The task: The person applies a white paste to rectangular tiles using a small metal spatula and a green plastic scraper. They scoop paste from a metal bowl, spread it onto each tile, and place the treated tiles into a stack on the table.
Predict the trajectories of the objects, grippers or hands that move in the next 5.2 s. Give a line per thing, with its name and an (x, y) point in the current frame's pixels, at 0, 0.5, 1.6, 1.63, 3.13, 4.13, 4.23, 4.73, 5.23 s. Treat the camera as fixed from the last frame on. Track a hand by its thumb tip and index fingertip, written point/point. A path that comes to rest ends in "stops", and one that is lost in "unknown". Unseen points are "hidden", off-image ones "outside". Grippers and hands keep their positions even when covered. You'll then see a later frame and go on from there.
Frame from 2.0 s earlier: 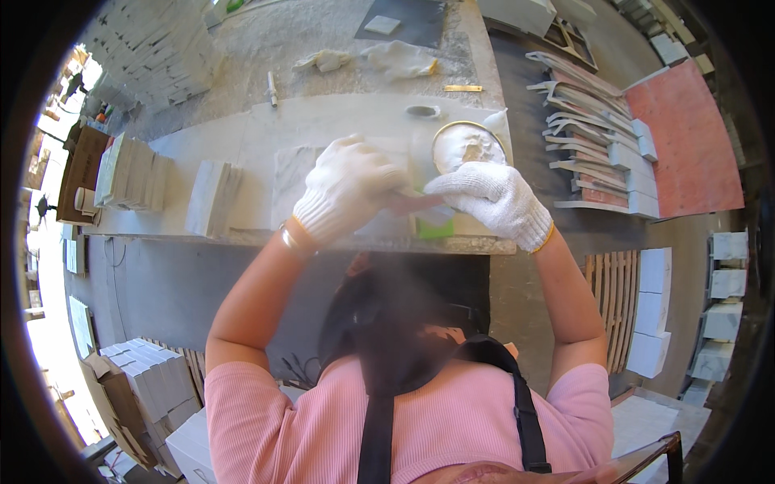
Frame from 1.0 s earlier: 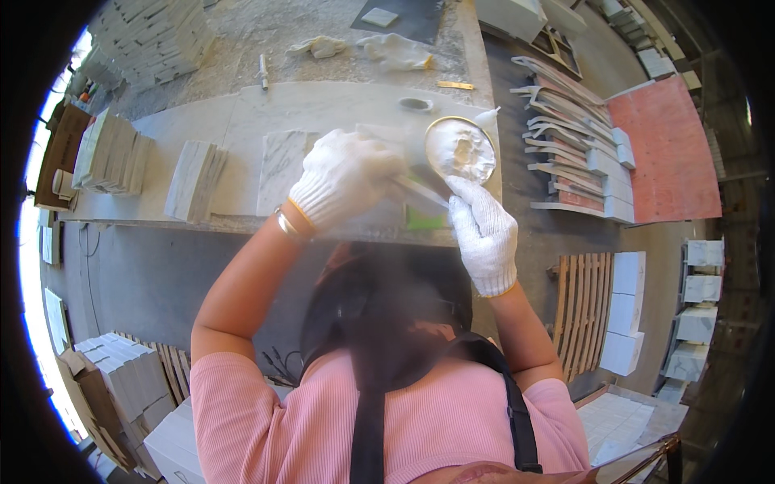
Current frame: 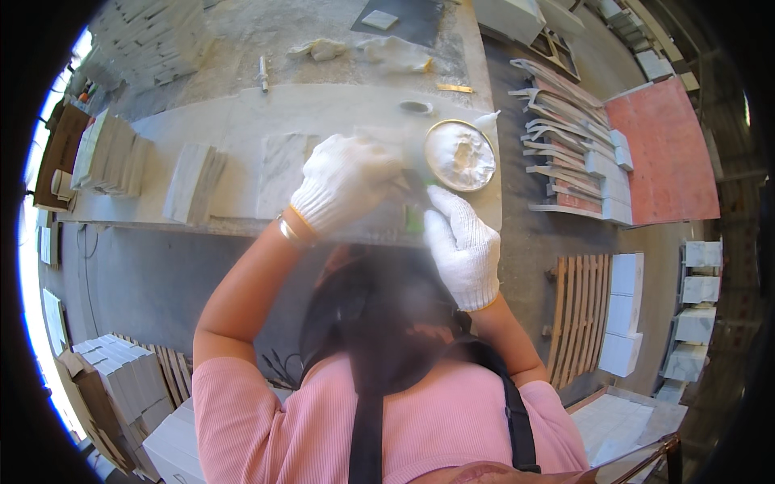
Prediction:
small metal spatula: (419, 188) (424, 181) (431, 197) (425, 196) (422, 204) (429, 203) (409, 214) (421, 202) (392, 233)
pale marble tile: (402, 190) (400, 186) (391, 205) (391, 206) (391, 207) (390, 200) stops
left hand: (388, 190)/(394, 181) (387, 189)/(393, 178) (396, 185)/(407, 162) (394, 184)/(404, 160) (396, 180)/(398, 160) (394, 174)/(395, 152) (394, 173)/(395, 152) (389, 171)/(391, 151) (389, 171)/(389, 151)
right hand: (438, 214)/(440, 189) (441, 207)/(444, 186) (454, 204)/(446, 189) (448, 202)/(439, 187) (442, 220)/(435, 202) (433, 228)/(435, 205) (415, 242)/(416, 217) (426, 221)/(427, 199) (409, 243)/(411, 214)

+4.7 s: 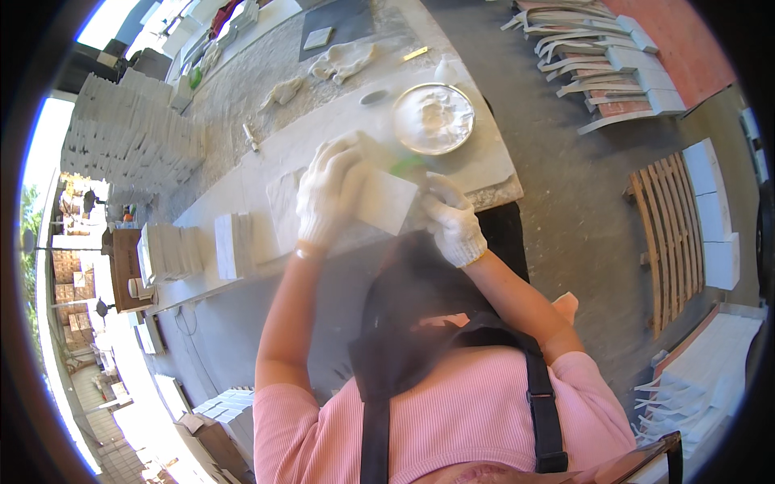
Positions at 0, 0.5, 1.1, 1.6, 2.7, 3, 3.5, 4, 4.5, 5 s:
small metal spatula: (419, 180) (400, 222) (390, 193) (483, 174) (444, 140) stops
green plastic block scraper: (409, 167) (409, 167) (409, 167) (409, 167) (420, 182) (441, 188) (422, 179) (414, 196) (421, 172) (427, 178)
pale marble tile: (373, 195) (374, 193) (372, 193) (362, 194) (353, 196) (372, 194) (376, 194) stops
left hand: (359, 171)/(355, 152) (358, 171)/(353, 154) (360, 171)/(355, 152) (430, 261)/(430, 201) (371, 174)/(374, 152) (388, 202)/(380, 158) (395, 223)/(375, 164) stops
right hand: (426, 197)/(422, 175) (414, 226)/(409, 197) (425, 208)/(416, 202) (501, 188)/(504, 176) (410, 212)/(413, 178) (445, 202)/(446, 171) (425, 192)/(425, 150) (421, 208)/(422, 153) (423, 187)/(429, 143) (426, 192)/(430, 144)

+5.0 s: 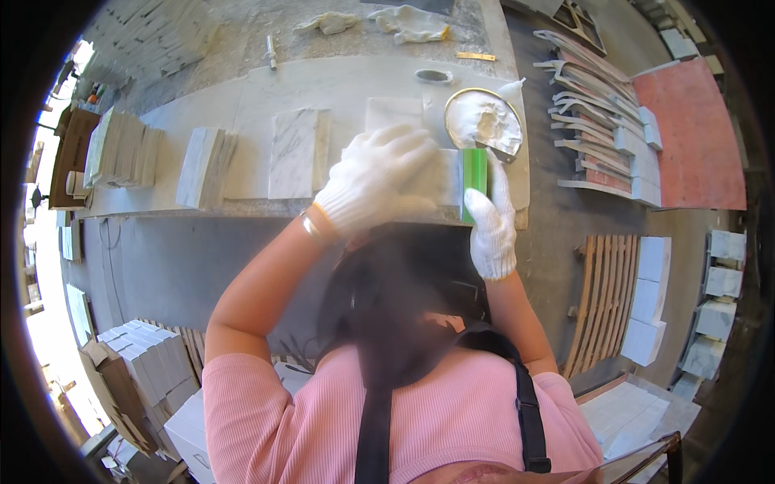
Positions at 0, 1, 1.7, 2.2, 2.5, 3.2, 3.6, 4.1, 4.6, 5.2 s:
green plastic block scraper: (473, 183) (456, 163) (449, 171) (449, 160) (450, 166) (445, 173) (445, 168) (451, 173) stops
pale marble tile: (415, 178) (400, 212) (407, 212) (405, 209) (403, 209) (402, 205) (404, 202) (426, 233) (420, 242) (294, 155)
left hand: (427, 208)/(431, 144) (416, 181)/(410, 164) (418, 178)/(412, 166) (415, 176)/(411, 163) (415, 177)/(412, 163) (374, 202)/(344, 164) (402, 236)/(401, 233) (413, 276)/(417, 249) (405, 284)/(407, 257) (276, 168)/(275, 185)
right hand: (469, 196)/(483, 151) (448, 173)/(469, 139) (446, 175)/(467, 137) (444, 177)/(466, 138) (440, 184)/(458, 148) (433, 194)/(453, 156) (443, 190)/(449, 165) (455, 175)/(480, 128) (469, 224)/(436, 176) (459, 216)/(462, 182)

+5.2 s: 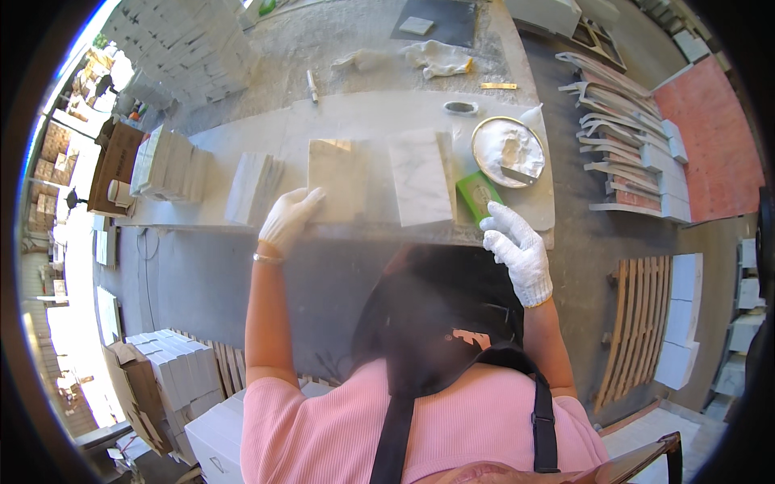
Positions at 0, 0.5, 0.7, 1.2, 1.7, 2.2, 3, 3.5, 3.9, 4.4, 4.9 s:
dark-veined marble tile: (420, 179) (420, 179) (416, 187) (418, 206) (429, 240) (459, 266) (403, 220) (341, 174) (333, 176) stops
gray mottled marble tile: hidden hidden hidden (405, 172) (405, 172) (405, 172) (405, 172) (405, 172) (405, 172) (422, 194) (428, 218)
left hand: (321, 192)/(319, 208) (393, 209)/(392, 193) (403, 223)/(399, 204) (395, 232)/(406, 234) (418, 244)/(427, 227) (446, 270)/(453, 251) (385, 215)/(395, 201) (313, 169)/(304, 156) (408, 224)/(400, 204) (413, 240)/(411, 230) (414, 247)/(417, 227)
right hand: (487, 236)/(490, 205) (455, 244)/(455, 207) (458, 254)/(451, 229) (450, 234)/(443, 245) (455, 283)/(453, 273) (521, 198)/(505, 197) (502, 220)/(505, 197) (473, 226)/(479, 199) (457, 235)/(466, 204) (468, 238)/(460, 223) (459, 259)/(469, 222)

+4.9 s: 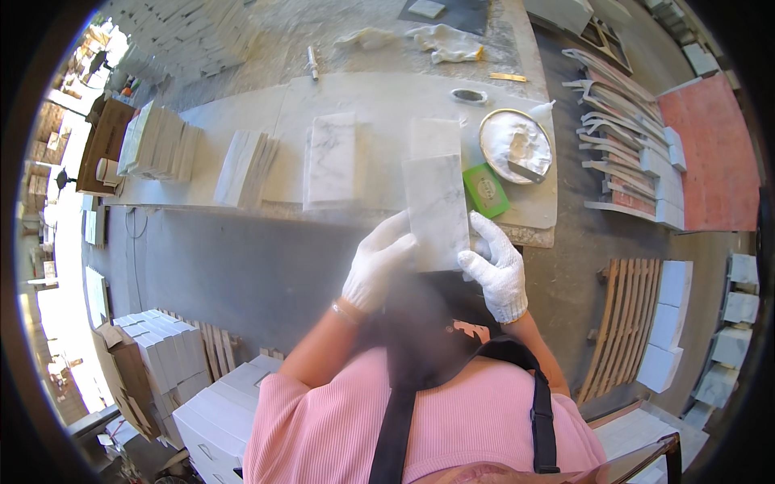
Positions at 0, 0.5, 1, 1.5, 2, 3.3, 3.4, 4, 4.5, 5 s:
gray mottled marble tile: (437, 214) (308, 179) (241, 166) stops
white marble tile: (436, 138) (436, 138) (436, 138) (436, 138) (440, 191) (439, 206) (437, 209) (446, 226) (433, 195) (436, 206)
left hand: (414, 239)/(417, 218) (288, 186)/(287, 165) (225, 163)/(219, 154) (400, 217)/(400, 192) (429, 233)/(436, 206) (388, 218)/(410, 209) (394, 217)/(413, 206) (420, 229)/(429, 208) (410, 204)/(420, 185) (414, 212)/(425, 193)
right hand: (460, 254)/(471, 215) (477, 250)/(484, 211) (482, 247)/(487, 214) (457, 239)/(462, 207) (464, 234)/(453, 223) (461, 254)/(451, 235) (460, 257)/(451, 238) (481, 184)/(479, 171) (453, 274)/(478, 215) (456, 266)/(493, 197)

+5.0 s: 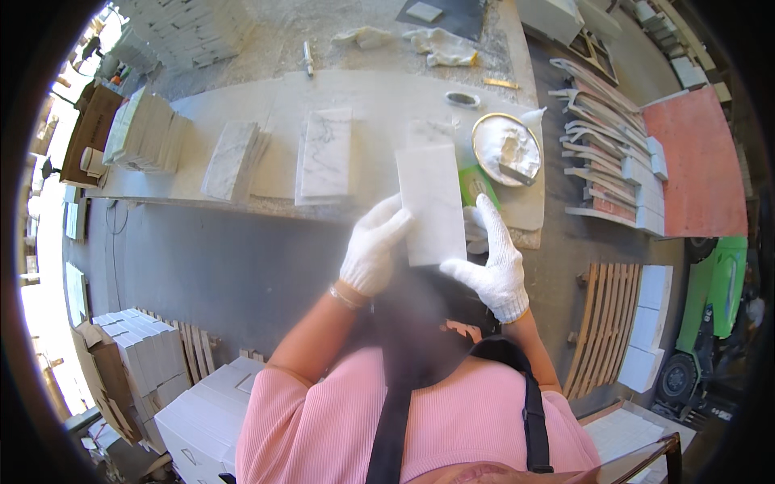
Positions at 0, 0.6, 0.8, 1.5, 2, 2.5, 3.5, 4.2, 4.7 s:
green plastic block scraper: (477, 188) (477, 188) (477, 188) (477, 188) (477, 188) (474, 196) (488, 192) (487, 204) (506, 210)
white marble tile: (431, 204) (451, 231) (456, 234) (464, 243) (441, 232) (424, 202) (432, 207) (435, 209) (449, 214)
left hand: (409, 209)/(418, 192) (430, 239)/(434, 219) (433, 243)/(437, 222) (441, 250)/(446, 235) (426, 223)/(427, 206) (424, 185)/(424, 171) (428, 241)/(448, 190) (432, 241)/(449, 193) (426, 220)/(450, 211)
right hand: (448, 265)/(486, 197) (496, 238)/(517, 194) (496, 234)/(515, 188) (489, 237)/(492, 210) (492, 222)/(495, 203) (464, 221)/(484, 190) (492, 208)/(492, 179) (486, 219)/(499, 185) (515, 223)/(504, 193)

